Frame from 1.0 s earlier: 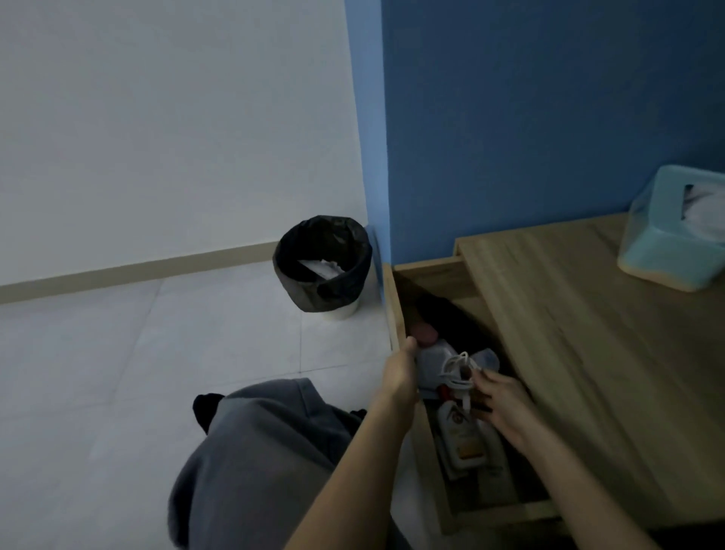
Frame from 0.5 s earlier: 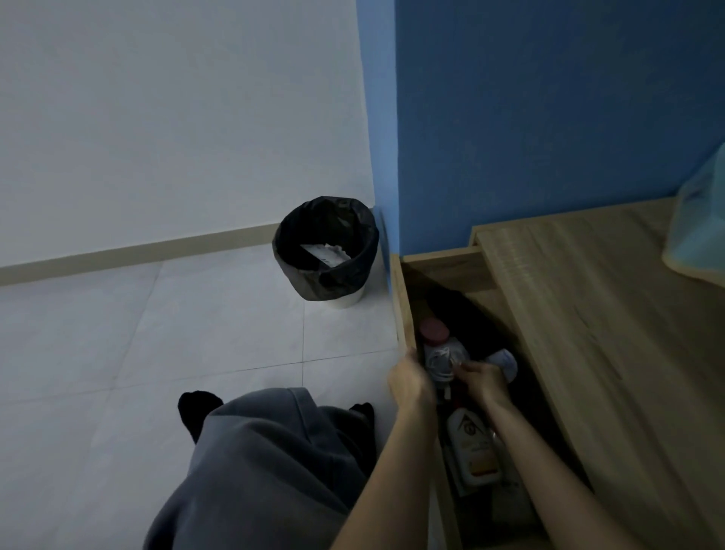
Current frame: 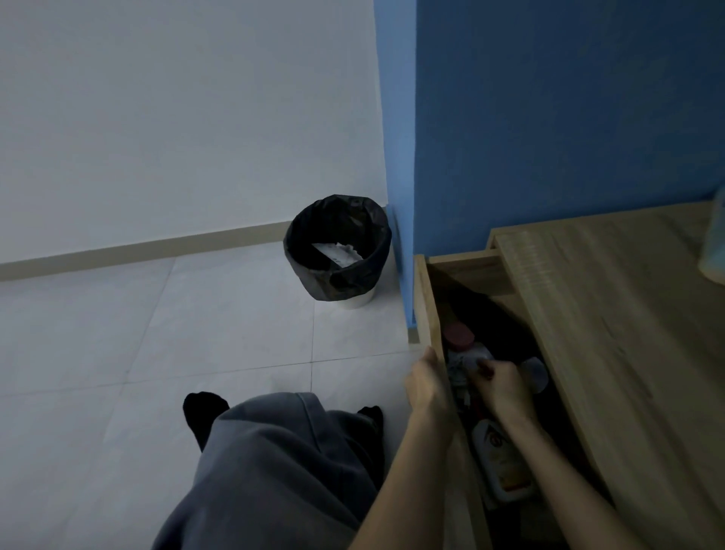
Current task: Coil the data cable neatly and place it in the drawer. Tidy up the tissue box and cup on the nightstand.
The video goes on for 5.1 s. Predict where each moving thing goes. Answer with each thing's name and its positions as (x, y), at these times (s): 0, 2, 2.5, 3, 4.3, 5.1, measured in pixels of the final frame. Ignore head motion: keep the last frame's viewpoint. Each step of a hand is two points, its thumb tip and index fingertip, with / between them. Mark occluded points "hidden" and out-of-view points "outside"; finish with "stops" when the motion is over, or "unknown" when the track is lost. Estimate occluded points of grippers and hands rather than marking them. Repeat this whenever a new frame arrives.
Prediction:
wooden drawer: (487, 403) hidden hidden hidden hidden (554, 380)
light blue tissue box: (716, 244) (716, 244) outside outside outside outside
left hand: (433, 349)/(452, 359) outside outside outside outside outside/(724, 486)
right hand: (469, 370)/(470, 370) outside outside outside outside (720, 511)/outside

